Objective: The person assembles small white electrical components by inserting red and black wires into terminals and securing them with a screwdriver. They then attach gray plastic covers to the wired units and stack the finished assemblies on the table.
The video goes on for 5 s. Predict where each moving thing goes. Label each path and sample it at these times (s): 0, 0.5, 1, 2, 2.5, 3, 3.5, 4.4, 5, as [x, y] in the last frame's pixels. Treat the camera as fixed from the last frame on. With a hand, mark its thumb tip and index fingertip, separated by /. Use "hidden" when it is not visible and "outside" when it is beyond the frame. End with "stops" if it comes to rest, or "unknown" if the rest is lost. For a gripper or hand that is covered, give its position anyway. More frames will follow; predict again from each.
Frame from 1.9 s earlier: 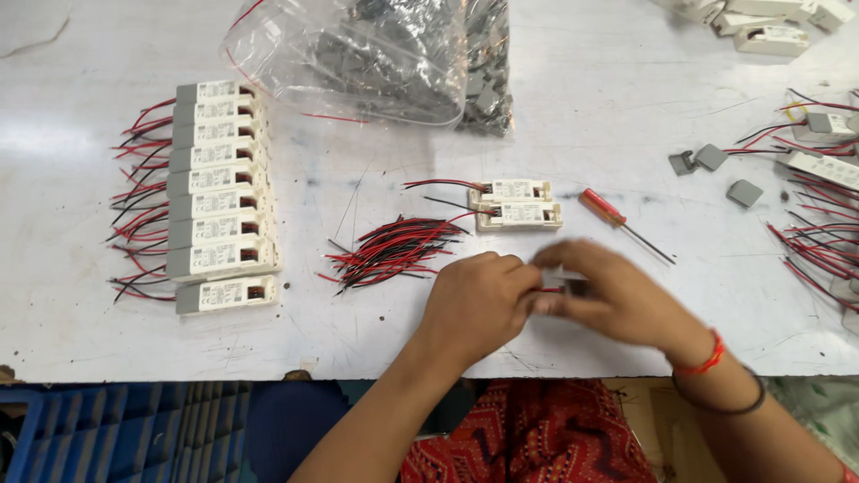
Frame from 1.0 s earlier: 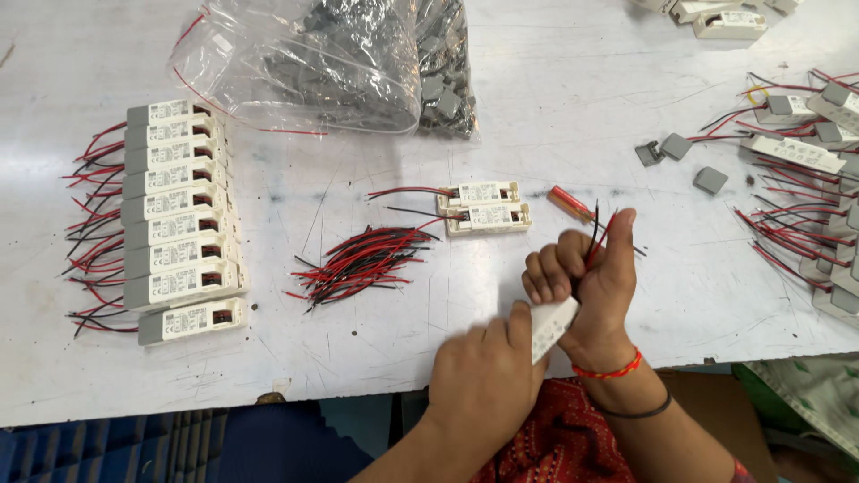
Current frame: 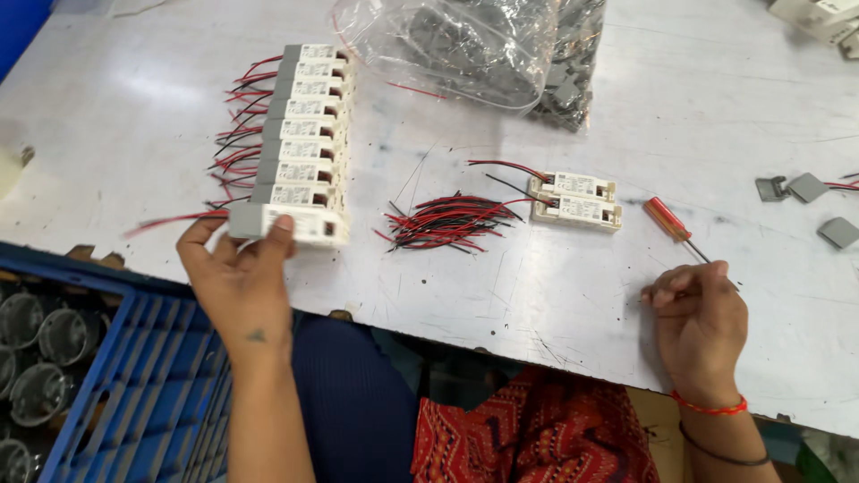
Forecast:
white wired LED driver: [577, 211] [577, 211] [570, 210] [630, 318] [629, 315] [627, 313] [613, 307] [608, 317] [607, 317]
white wired LED driver: [573, 186] [573, 186] [565, 189] [618, 288] [618, 267] stops
gray plastic cover: [246, 220] [253, 222] [284, 218] stops
gray plastic cover: [839, 232] [839, 232] [839, 232] outside [786, 279] [670, 300] [588, 289] hidden hidden
left hand: [291, 224]/[235, 218] [276, 223]/[219, 231] [469, 216]/[432, 176] [575, 324]/[566, 326] [567, 321]/[568, 318] [570, 316]/[567, 315] [567, 311]/[564, 314] [583, 340]/[588, 302] [588, 329]/[592, 300]
right hand: [730, 268]/[683, 294] [723, 265]/[674, 293] [569, 230]/[579, 176] [835, 243]/outside [769, 295]/[784, 258] [682, 325]/[681, 294] [603, 333]/[594, 308] [603, 343]/[611, 291] [604, 333]/[610, 300]

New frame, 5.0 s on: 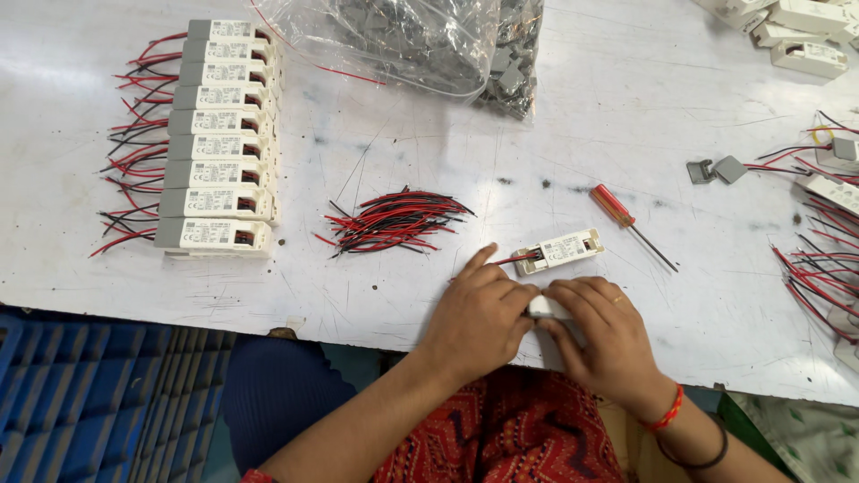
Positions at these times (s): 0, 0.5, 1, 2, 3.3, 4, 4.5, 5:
white wired LED driver: [553, 307] [587, 325] [574, 322] [239, 52] [240, 19] [254, 17] stops
gray plastic cover: hidden [624, 325] [485, 232] [161, 15] outside [208, 8] [214, 16] [214, 16]
clear plastic bag of gray covers: [419, 38] [419, 38] [419, 38] [419, 38] outside outside outside [494, 12]
left hand: [536, 321]/[538, 291] [580, 354]/[573, 283] [548, 346]/[569, 289] [211, 43]/[151, 21] outside/[207, 5] outside [536, 350]/[539, 310] [518, 318]/[522, 305]
right hand: [551, 323]/[556, 290] [679, 261]/[608, 288] [676, 233]/[615, 287] [639, 237]/[607, 263] [489, 64]/[469, 24] [489, 67]/[468, 32] [501, 80]/[494, 48] [558, 229]/[546, 201]

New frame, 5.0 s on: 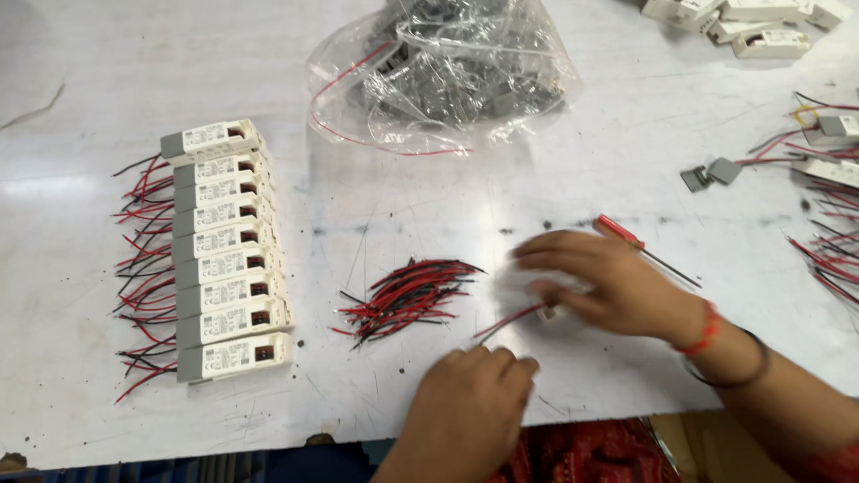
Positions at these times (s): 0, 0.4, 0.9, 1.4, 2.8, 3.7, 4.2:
white wired LED driver: [564, 303] [558, 295] [572, 319] [575, 322] [570, 324] [579, 330] [599, 319]
gray plastic cover: [695, 178] [695, 178] [676, 232] [644, 282] [551, 334] [552, 339] hidden
left hand: [525, 394]/[526, 378] [522, 340]/[525, 322] [522, 349]/[525, 345] [527, 349]/[526, 344] [523, 347]/[525, 345] [527, 352]/[525, 349] [539, 367]/[518, 357]
right hand: [544, 288]/[526, 261] [720, 216]/[720, 202] [671, 247]/[682, 237] [640, 303]/[636, 274] [552, 364]/[534, 326] [568, 370]/[551, 342] [623, 268]/[524, 256]

